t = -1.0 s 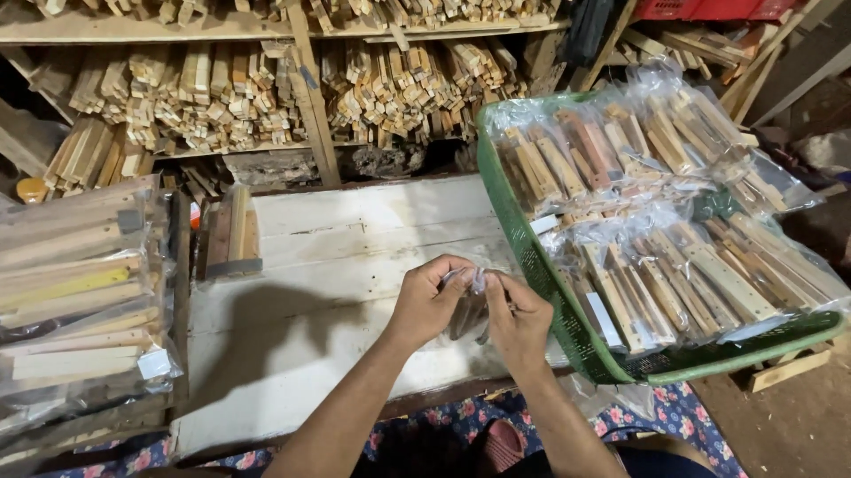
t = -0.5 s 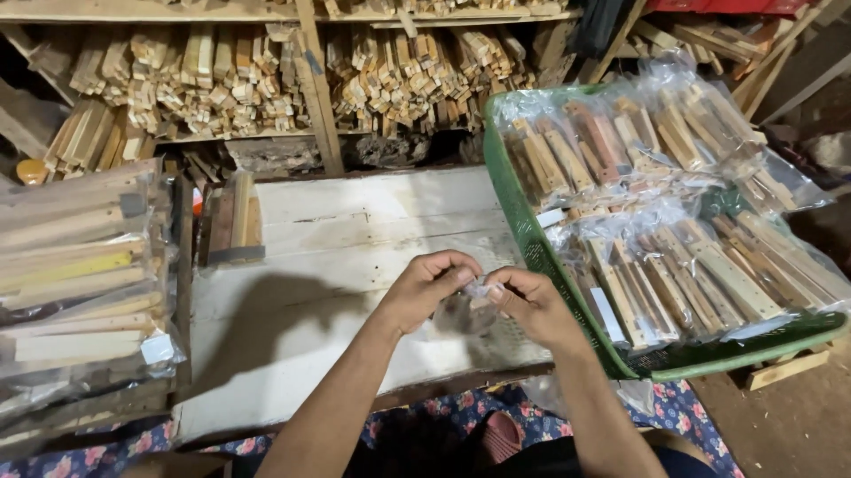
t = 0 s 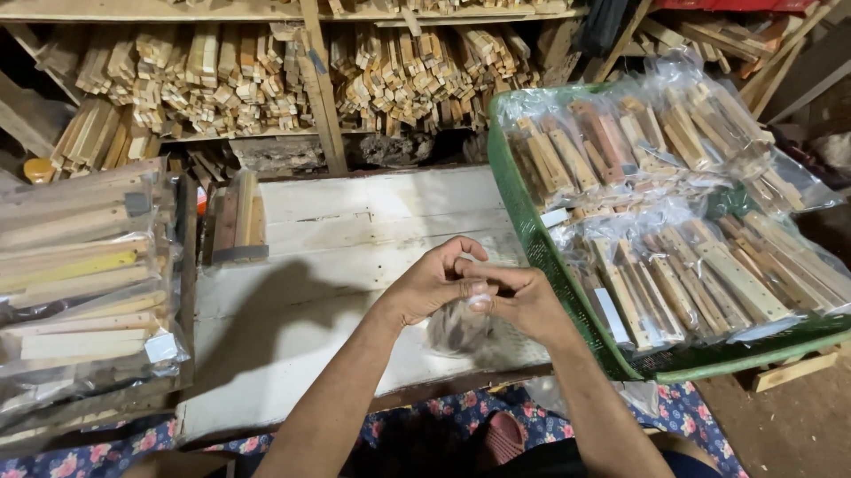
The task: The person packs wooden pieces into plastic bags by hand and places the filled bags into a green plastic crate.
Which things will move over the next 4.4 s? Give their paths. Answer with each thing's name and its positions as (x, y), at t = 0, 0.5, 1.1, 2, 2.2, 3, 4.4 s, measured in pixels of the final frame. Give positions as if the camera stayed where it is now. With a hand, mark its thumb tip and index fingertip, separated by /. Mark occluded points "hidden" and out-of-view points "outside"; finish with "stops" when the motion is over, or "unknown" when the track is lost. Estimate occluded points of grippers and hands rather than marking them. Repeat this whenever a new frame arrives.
clear plastic bag of wooden pieces: (461, 320) (465, 309) (421, 271) (436, 290) (433, 289) (429, 278) (282, 209)
small yellow and metal stapler: hidden hidden (457, 309) (458, 278) (456, 278) (464, 265) (491, 312)
left hand: (485, 285)/(481, 257) (480, 287)/(472, 268) (416, 240)/(416, 239) (437, 264)/(443, 259) (438, 266)/(446, 263) (440, 309)/(429, 273) (276, 244)/(276, 237)
right hand: (465, 303)/(466, 260) (474, 273)/(479, 274) (455, 303)/(460, 288) (456, 292)/(459, 251) (446, 295)/(455, 254) (452, 278)/(454, 264) (299, 222)/(298, 219)

